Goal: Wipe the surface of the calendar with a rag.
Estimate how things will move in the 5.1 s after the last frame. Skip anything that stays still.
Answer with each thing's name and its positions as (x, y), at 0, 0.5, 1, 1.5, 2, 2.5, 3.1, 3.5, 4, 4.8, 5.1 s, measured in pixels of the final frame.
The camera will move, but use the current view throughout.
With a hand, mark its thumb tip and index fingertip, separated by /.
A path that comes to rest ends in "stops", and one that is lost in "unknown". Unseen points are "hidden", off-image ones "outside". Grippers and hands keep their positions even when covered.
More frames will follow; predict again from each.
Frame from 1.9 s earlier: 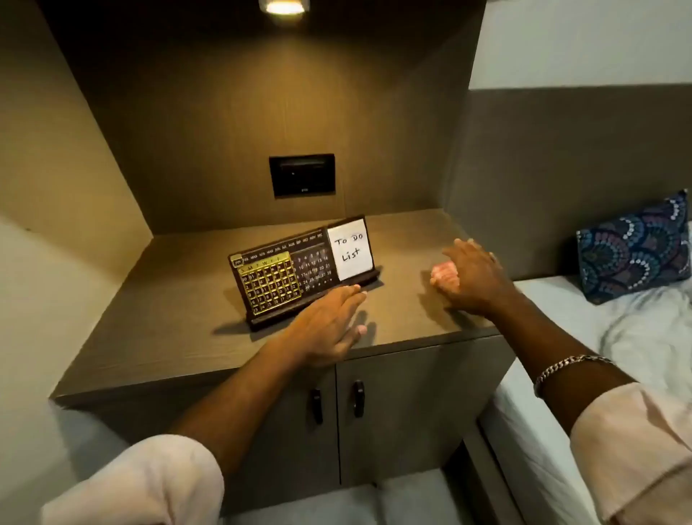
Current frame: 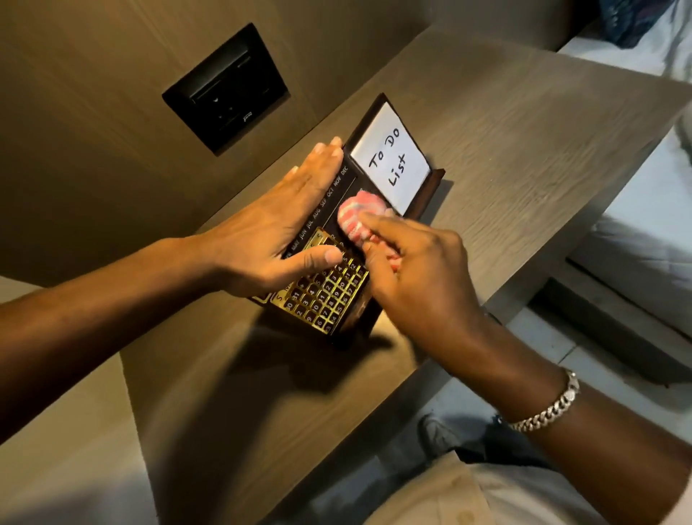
brown desk calendar with to-do list: (346, 222) (342, 219) (345, 219) (351, 225) (360, 226) (360, 229) (367, 228) (362, 228) (363, 231) (385, 224) (411, 221)
red and white checkered rag: (365, 220) (354, 235) (357, 236) (395, 220) (419, 230) (404, 256) (386, 196) (370, 204) (385, 202) (536, 97) (528, 113)
left hand: (348, 256)/(341, 154) (342, 244)/(339, 150) (347, 243)/(345, 150) (355, 248)/(347, 149) (362, 244)/(356, 145) (368, 244)/(358, 144) (374, 246)/(364, 143) (374, 255)/(366, 143) (373, 276)/(363, 145) (386, 258)/(360, 132) (418, 229)/(358, 131)
right hand: (372, 240)/(361, 212) (353, 252)/(350, 222) (361, 255)/(357, 223) (421, 238)/(398, 215) (417, 238)/(411, 224) (401, 253)/(400, 242) (389, 201)/(386, 174) (370, 209)/(370, 181) (388, 211)/(389, 183) (550, 63)/(536, 39) (544, 151)/(519, 124)

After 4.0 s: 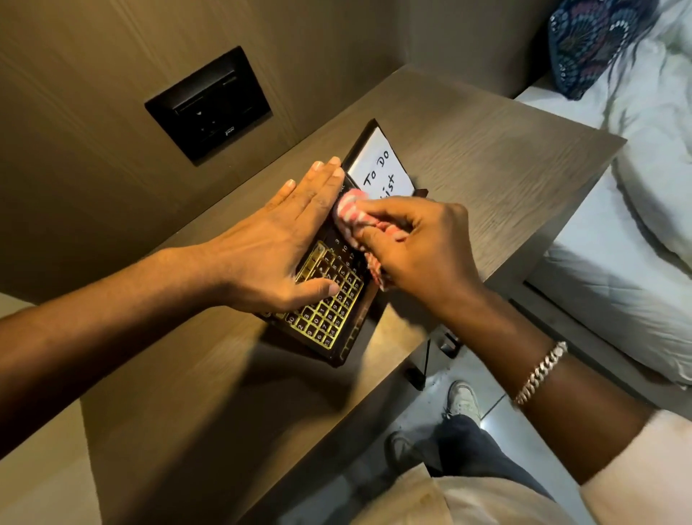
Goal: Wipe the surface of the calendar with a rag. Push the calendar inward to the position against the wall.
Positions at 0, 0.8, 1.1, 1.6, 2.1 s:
brown desk calendar with to-do list: (338, 245) (359, 239) (382, 237) (385, 247) (307, 193)
red and white checkered rag: (360, 220) (495, 136) (489, 148) (523, 148) (523, 148)
left hand: (346, 287)/(341, 166) (359, 271)/(340, 154) (388, 245)/(337, 153) (313, 281)/(200, 274) (220, 292)/(235, 260)
right hand: (362, 228)/(365, 202) (505, 109)/(494, 88) (502, 182)/(481, 157) (481, 157)/(457, 104) (378, 144)/(370, 166)

